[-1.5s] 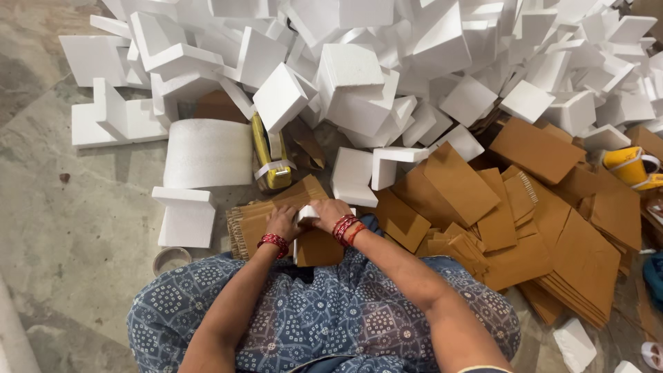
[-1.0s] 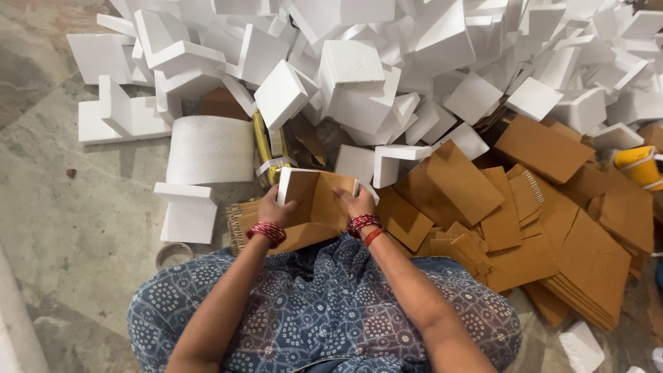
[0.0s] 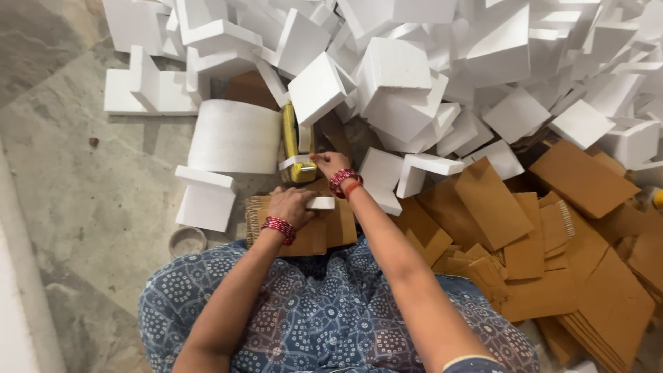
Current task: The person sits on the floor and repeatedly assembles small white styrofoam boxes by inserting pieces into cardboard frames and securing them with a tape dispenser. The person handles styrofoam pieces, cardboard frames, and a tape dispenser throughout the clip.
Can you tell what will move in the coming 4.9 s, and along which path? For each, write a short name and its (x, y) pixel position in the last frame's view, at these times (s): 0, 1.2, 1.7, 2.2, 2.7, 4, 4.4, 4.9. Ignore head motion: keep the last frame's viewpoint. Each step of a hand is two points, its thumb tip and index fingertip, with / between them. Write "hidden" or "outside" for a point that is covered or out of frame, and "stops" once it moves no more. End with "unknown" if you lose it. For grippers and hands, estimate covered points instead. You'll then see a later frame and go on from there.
white foam corner with cardboard lining: (307, 216) (312, 215) (312, 217) (311, 217) (311, 222) (325, 220) (327, 221) (332, 212)
left hand: (314, 214)/(316, 196) (311, 213)/(311, 200) (317, 214)/(306, 199) (317, 215)/(305, 200) (313, 219)/(306, 205) (312, 215)/(311, 195) (321, 214)/(315, 197) (320, 213)/(317, 197)
right hand: (311, 158)/(315, 162) (323, 226)/(327, 223) (321, 216)/(322, 207) (302, 180)/(302, 183) (302, 204)/(305, 204) (326, 153)/(327, 151) (311, 163)/(313, 168) (328, 225)/(327, 227)

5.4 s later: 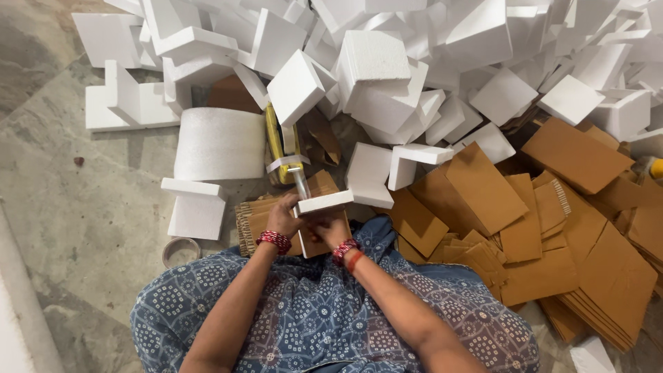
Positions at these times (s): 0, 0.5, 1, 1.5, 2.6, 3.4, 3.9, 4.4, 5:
white foam corner with cardboard lining: (323, 211) (322, 209) (323, 222) (321, 225) (324, 198) (315, 213) (322, 200) (330, 205) (333, 205)
right hand: (311, 224)/(308, 224) (309, 226)/(309, 225) (292, 171)/(292, 178) (297, 186)/(301, 188) (333, 204)/(341, 182) (297, 157)/(305, 164) (327, 207)/(326, 201) (321, 213)/(321, 206) (300, 236)/(305, 236)

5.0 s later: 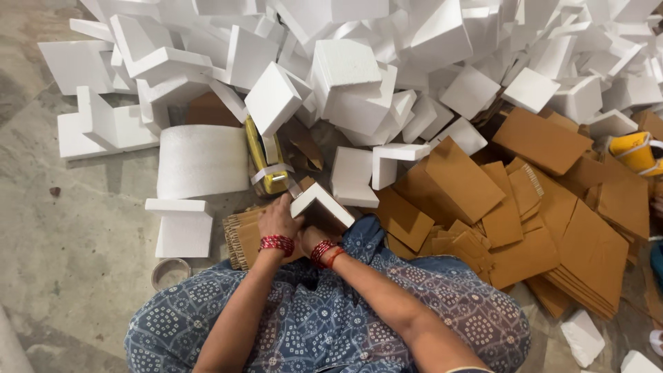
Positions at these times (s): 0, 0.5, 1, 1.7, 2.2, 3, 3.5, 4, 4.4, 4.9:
white foam corner with cardboard lining: (321, 207) (316, 219) (317, 226) (334, 229) (330, 231) hidden hidden hidden hidden hidden
white foam corner piece: (357, 110) (357, 110) (357, 110) (357, 110) (357, 110) (357, 110) (340, 113) (382, 162) (355, 189) (329, 221)
left hand: (303, 217)/(289, 203) (295, 227)/(286, 208) (302, 234)/(293, 220) (324, 243)/(332, 233) (317, 227)/(312, 211) (269, 213)/(254, 200) (257, 219)/(238, 210) (249, 214)/(242, 208) (255, 224)/(237, 219) (268, 234)/(246, 220)
right hand: (292, 241)/(296, 241) (279, 178)/(281, 184) (291, 206)/(300, 205) (343, 201)/(349, 179) (321, 236)/(321, 206) (424, 129)/(438, 98) (356, 121)/(362, 121) (377, 194)/(388, 181) (336, 228)/(356, 190) (336, 250)/(334, 211)

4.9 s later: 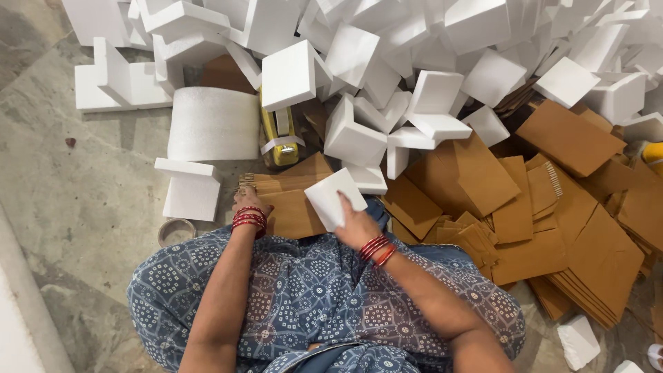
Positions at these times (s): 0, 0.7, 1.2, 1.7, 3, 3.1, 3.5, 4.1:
white foam corner piece: (336, 199) (329, 186) (321, 187) (320, 192) (308, 207) stops
brown cardboard sheet: (290, 210) (282, 189) (279, 186) (280, 187) (357, 158) (366, 155) (384, 157) (375, 164)
left hand: (273, 207)/(252, 191) (272, 183)/(267, 175) (272, 187)/(272, 176) (315, 201)/(293, 185) (291, 189)/(303, 178) stops
right hand: (340, 230)/(342, 190) (321, 209)/(336, 188) (305, 202)/(317, 185) (292, 226)/(294, 218) (392, 218)/(407, 188) (395, 214)/(407, 188) (458, 224)/(450, 221) (443, 243)/(441, 243)

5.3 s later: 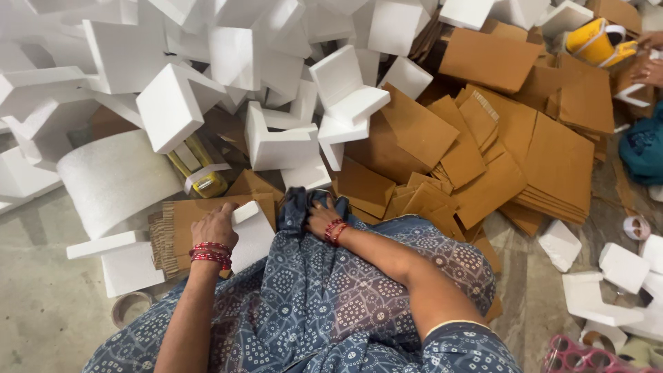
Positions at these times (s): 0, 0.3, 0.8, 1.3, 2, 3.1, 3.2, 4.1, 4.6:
white foam corner piece: (250, 234) (250, 235) (253, 237) (252, 239) (248, 239) (237, 240) (228, 259) (235, 206) (248, 212)
brown cardboard sheet: (199, 221) (196, 221) (202, 221) (200, 222) (193, 229) (190, 236) (186, 232) (191, 242) (191, 242)
brown cardboard liner sheet: (364, 186) (364, 186) (364, 186) (364, 186) (300, 204) (281, 200) (261, 228) (243, 241) (253, 246)
left hand: (225, 228)/(235, 209) (224, 226)/(233, 208) (226, 228)/(236, 210) (224, 231)/(234, 210) (224, 228)/(233, 213) (220, 227)/(220, 215) (226, 222)/(219, 215) (243, 227)/(231, 208) (231, 217)/(231, 210)
right hand: (309, 228)/(312, 225) (309, 222)/(306, 220) (423, 196)/(421, 195) (425, 189)/(427, 194) (335, 184)/(332, 173) (292, 208)/(287, 198) (283, 227)/(273, 217) (252, 239)/(253, 228) (252, 228)/(258, 208)

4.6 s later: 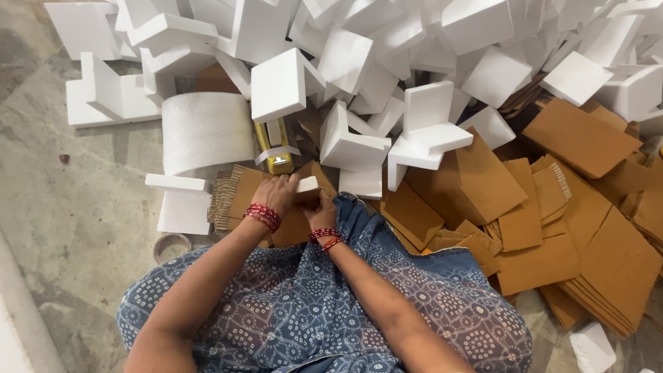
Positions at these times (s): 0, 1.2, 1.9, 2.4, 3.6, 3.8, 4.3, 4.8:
white foam corner piece: (306, 186) (299, 184) (300, 186) (299, 184) (295, 186) stops
left hand: (289, 185)/(291, 179) (285, 188)/(287, 178) (284, 189)/(289, 178) (285, 191)/(288, 179) (281, 191)/(286, 178) stops
right hand: (300, 202)/(312, 186) (290, 215)/(290, 199) (314, 208)/(313, 198) (294, 230)/(298, 205) (307, 187)/(289, 170) (311, 193)/(294, 176) (286, 141)/(297, 146) (305, 180)/(311, 185)

